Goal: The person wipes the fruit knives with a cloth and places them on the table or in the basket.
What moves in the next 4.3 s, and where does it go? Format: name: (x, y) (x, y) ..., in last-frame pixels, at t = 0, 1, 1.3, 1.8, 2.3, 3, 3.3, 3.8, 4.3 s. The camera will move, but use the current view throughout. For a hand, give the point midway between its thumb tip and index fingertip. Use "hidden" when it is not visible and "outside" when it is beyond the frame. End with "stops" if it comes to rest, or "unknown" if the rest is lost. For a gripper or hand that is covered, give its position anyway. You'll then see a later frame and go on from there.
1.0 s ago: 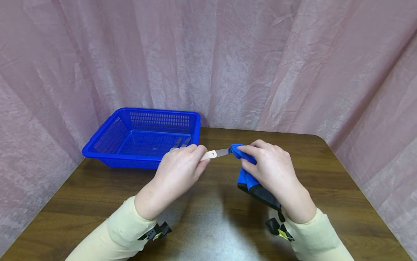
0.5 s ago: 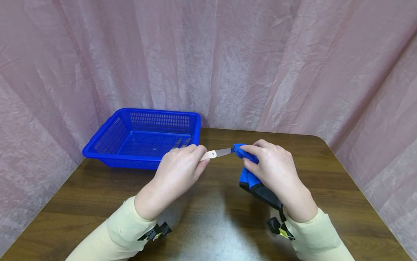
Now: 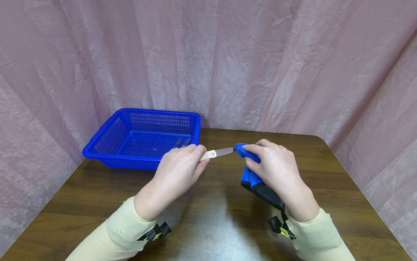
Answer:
blue and black cloth: (257, 175) (250, 178) (247, 180) (245, 182) (245, 182) (247, 181) (249, 180) (251, 178) (253, 177)
right hand: (243, 152) (234, 155) (231, 157) (228, 160) (229, 160) (230, 158) (232, 157) (235, 155) (238, 153)

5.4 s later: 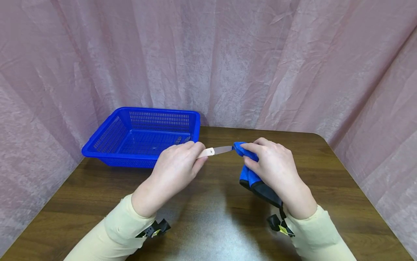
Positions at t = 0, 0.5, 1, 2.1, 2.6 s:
fruit knife with pale pink handle: (212, 152) (211, 151) (210, 150) (203, 146) (197, 143)
left hand: (202, 155) (201, 154) (200, 153) (192, 150) (185, 147)

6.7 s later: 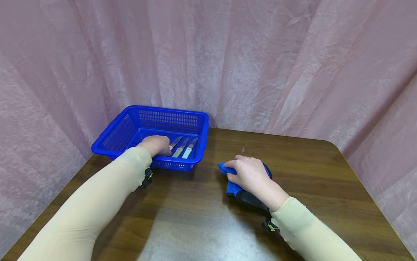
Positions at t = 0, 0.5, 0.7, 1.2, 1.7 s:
right hand: (224, 169) (222, 174) (222, 176) stops

